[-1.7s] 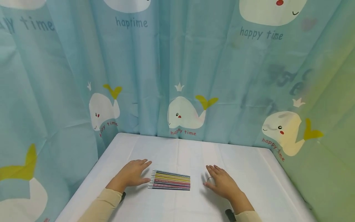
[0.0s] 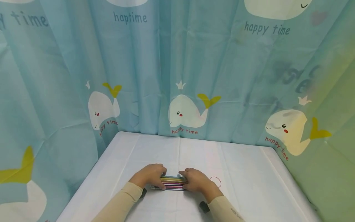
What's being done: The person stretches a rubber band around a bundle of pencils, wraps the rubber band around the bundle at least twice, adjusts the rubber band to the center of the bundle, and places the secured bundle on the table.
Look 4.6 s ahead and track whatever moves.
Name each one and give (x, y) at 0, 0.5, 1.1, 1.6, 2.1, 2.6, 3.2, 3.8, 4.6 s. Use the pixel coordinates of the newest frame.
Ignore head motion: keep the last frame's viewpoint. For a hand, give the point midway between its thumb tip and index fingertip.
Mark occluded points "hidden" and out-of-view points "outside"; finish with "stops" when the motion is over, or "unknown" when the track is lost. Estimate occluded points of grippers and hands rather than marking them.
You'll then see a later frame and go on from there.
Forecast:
bundle of colored pencils: (171, 183) (171, 185) (171, 185) (171, 186) (172, 186) (172, 179) (176, 169) (176, 161) (174, 161)
left hand: (164, 184) (164, 186) (164, 187) (163, 189) (165, 189) (168, 182) (170, 167) (166, 159) (170, 160)
right hand: (180, 181) (181, 184) (178, 188) (180, 188) (179, 191) (181, 182) (183, 168) (197, 152) (184, 159)

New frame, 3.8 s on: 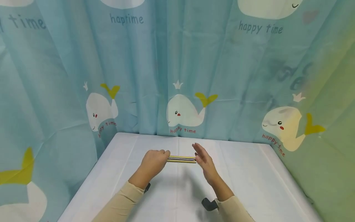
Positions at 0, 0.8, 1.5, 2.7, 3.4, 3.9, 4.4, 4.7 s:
bundle of colored pencils: (175, 159) (173, 160) (175, 160) (179, 158) (173, 154) (168, 150) stops
left hand: (165, 157) (169, 158) (175, 159) (172, 155) (162, 151) (157, 148) stops
right hand: (195, 150) (182, 157) (189, 160) (188, 159) (200, 159) (213, 183) (215, 185) (214, 178)

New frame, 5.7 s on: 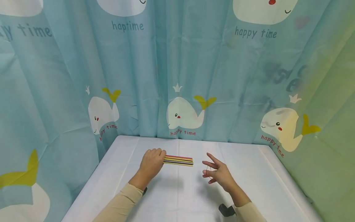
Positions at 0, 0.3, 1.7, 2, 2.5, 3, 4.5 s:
red rubber band: (208, 170) (198, 167) (177, 170) (179, 169) (182, 159) (184, 160) (185, 166)
left hand: (163, 157) (166, 160) (166, 157) (164, 154) (164, 154) (169, 154) (170, 155)
right hand: (205, 163) (197, 162) (170, 181) (178, 170) (186, 163) (195, 162) (182, 185)

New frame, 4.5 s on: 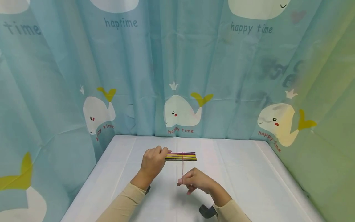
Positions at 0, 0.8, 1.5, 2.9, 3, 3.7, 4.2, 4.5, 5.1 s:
bundle of colored pencils: (175, 157) (172, 151) (175, 160) (175, 156) (175, 157) (177, 156) stops
red rubber band: (183, 165) (183, 152) (184, 161) (186, 156) (186, 157) (186, 157) (188, 157) (189, 157) (191, 158)
left hand: (168, 153) (162, 151) (166, 155) (165, 153) (165, 153) (166, 153) (176, 157) (170, 153) (167, 155)
right hand: (180, 184) (187, 162) (192, 161) (187, 161) (187, 162) (193, 160) (183, 166) (186, 161) (197, 159)

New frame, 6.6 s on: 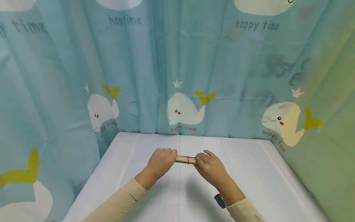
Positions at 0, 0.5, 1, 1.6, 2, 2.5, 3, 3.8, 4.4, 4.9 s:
bundle of colored pencils: (184, 159) (183, 159) (184, 160) (184, 164) (185, 167) (185, 176) stops
red rubber band: (188, 160) (184, 159) (184, 160) (183, 164) (185, 167) (184, 176) stops
left hand: (173, 157) (173, 156) (176, 157) (178, 166) (178, 168) (176, 178) (177, 179) (166, 156) (179, 162) (179, 164)
right hand: (195, 162) (192, 161) (190, 162) (193, 167) (196, 169) (197, 178) (198, 177) (212, 161) (199, 166) (196, 178)

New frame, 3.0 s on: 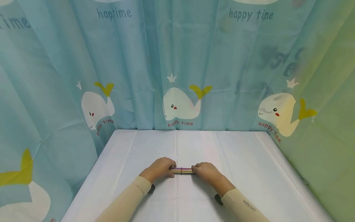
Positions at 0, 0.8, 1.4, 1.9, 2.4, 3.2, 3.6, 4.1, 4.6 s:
left hand: (174, 174) (163, 152) (175, 157) (176, 159) (181, 162) (175, 161) (176, 176) (172, 174) unknown
right hand: (195, 171) (209, 155) (196, 160) (193, 172) (191, 180) (200, 165) (195, 173) (195, 174) unknown

